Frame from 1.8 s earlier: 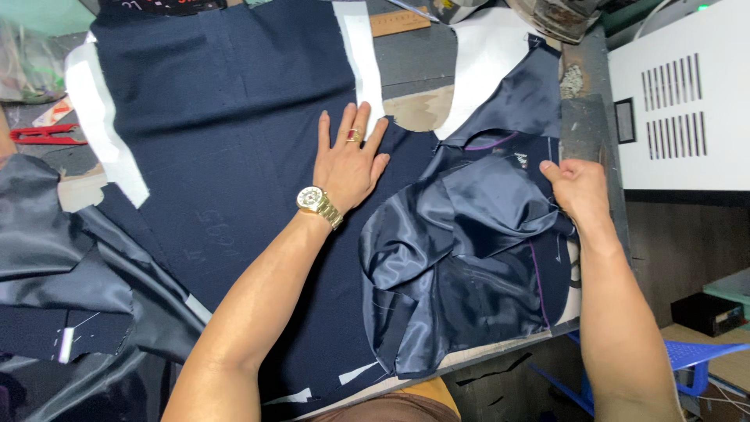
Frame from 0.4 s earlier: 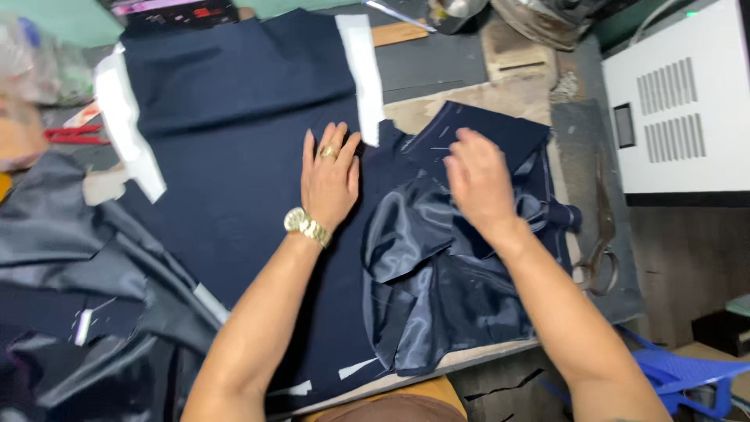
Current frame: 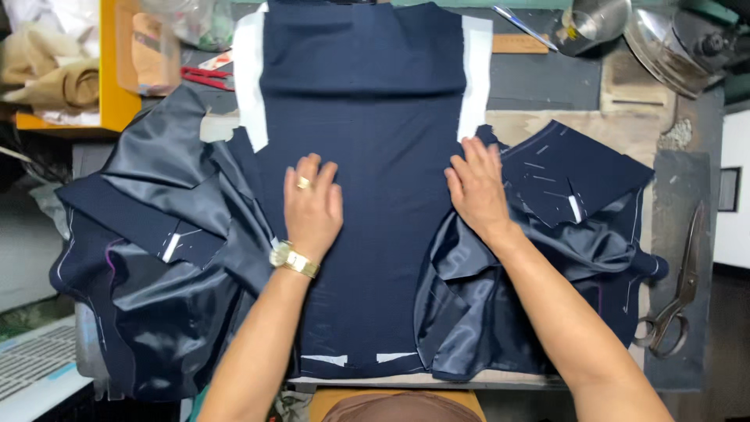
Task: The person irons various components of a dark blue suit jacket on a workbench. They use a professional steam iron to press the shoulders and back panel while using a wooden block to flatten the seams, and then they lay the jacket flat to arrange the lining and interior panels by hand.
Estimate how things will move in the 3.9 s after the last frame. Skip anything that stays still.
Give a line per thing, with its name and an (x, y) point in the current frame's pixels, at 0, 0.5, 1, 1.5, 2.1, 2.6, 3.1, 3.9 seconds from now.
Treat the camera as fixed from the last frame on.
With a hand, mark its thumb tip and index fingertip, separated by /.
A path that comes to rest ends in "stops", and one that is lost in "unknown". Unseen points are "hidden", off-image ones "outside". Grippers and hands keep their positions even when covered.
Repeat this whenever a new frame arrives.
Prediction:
left hand: (337, 183)/(335, 163) (295, 124)/(284, 100) (267, 105)/(248, 103) (260, 97)/(241, 106) (252, 95)/(239, 105) (274, 144)/(270, 117) (322, 157)/(316, 126) (395, 321)/(398, 304)
right hand: (444, 168)/(452, 154) (442, 129)/(447, 122) (396, 124)/(401, 114) (415, 131)/(424, 122) (401, 140)/(414, 122) (428, 140)/(431, 128) (390, 186)/(401, 169) (481, 318)/(478, 306)

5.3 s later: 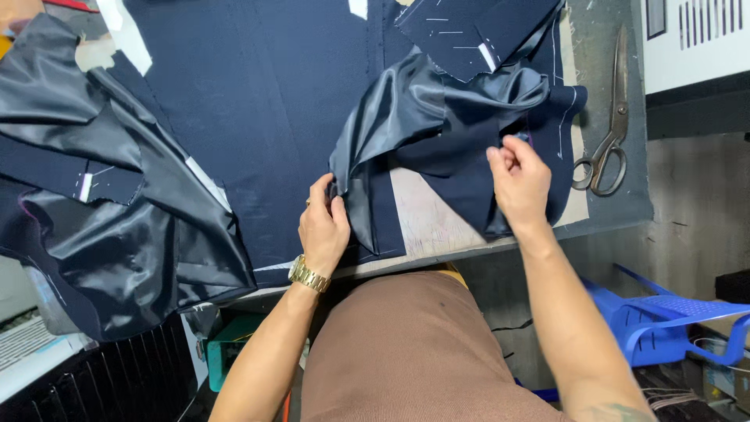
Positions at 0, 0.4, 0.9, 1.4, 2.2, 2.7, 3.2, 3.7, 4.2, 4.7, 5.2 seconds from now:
dark blue suit jacket: (287, 131) (279, 138) (278, 141) (273, 144) (276, 142) (271, 135) (269, 133) (266, 130) (247, 131) (259, 133) (271, 132)
left hand: (336, 201)/(330, 176) (332, 201)/(322, 183) (392, 243)/(398, 234) (352, 199)/(356, 187) (393, 243)/(392, 236) (256, 156)/(254, 137) (236, 162)/(212, 137) (157, 252)/(117, 240) (123, 255)/(116, 267) (141, 285)/(134, 308) (177, 259)/(167, 251)
right hand: (487, 152)/(499, 142) (411, 137)/(419, 137) (404, 192)/(417, 189) (385, 225)/(407, 237) (366, 200)/(359, 194) (336, 210)/(332, 199) (287, 111)/(287, 93) (237, 241)/(231, 231) (216, 237)/(217, 225) (219, 236)/(219, 224) (226, 241)/(218, 230)

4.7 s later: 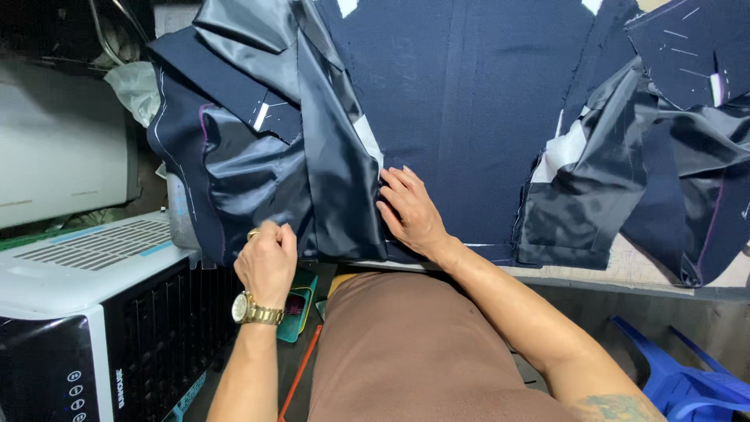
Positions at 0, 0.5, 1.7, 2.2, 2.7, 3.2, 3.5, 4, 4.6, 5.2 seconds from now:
dark blue suit jacket: (451, 108) (452, 109) (454, 113) (458, 110) (455, 115) (457, 131) (456, 128) (454, 121) (457, 109) (462, 95)
left hand: (286, 227)/(277, 247) (316, 209)/(305, 199) (364, 165)/(362, 149) (417, 236)/(419, 223) (373, 256)/(381, 244) (420, 235)/(431, 226) (444, 266)/(427, 258) (410, 257)/(407, 254) (479, 239)/(495, 231) (475, 79)/(488, 49)
right hand: (377, 201)/(380, 189) (376, 207)/(373, 194) (389, 173)/(391, 170) (367, 110)/(367, 85) (439, 149)/(440, 142) (471, 261)/(464, 250) (469, 267)/(463, 252) (470, 266)/(485, 247) (469, 257)/(478, 246) (488, 103)/(494, 87)

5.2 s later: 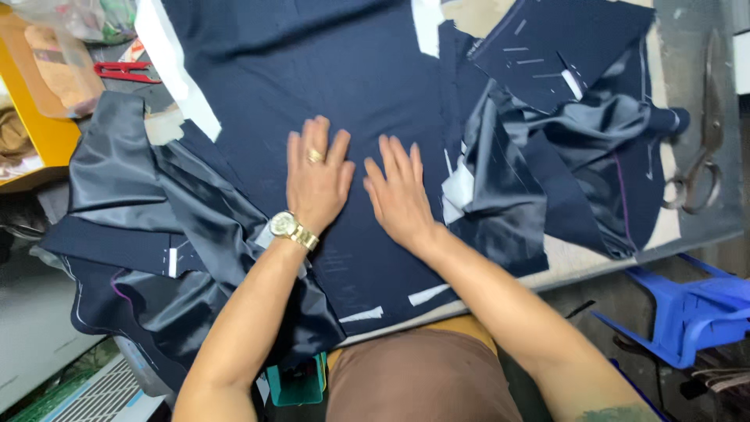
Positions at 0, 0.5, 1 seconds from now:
left hand: (348, 162)/(346, 136) (287, 113)/(278, 80) (348, 262)/(345, 240)
right hand: (369, 178)/(368, 162) (367, 78)/(369, 62) (404, 278)/(399, 262)

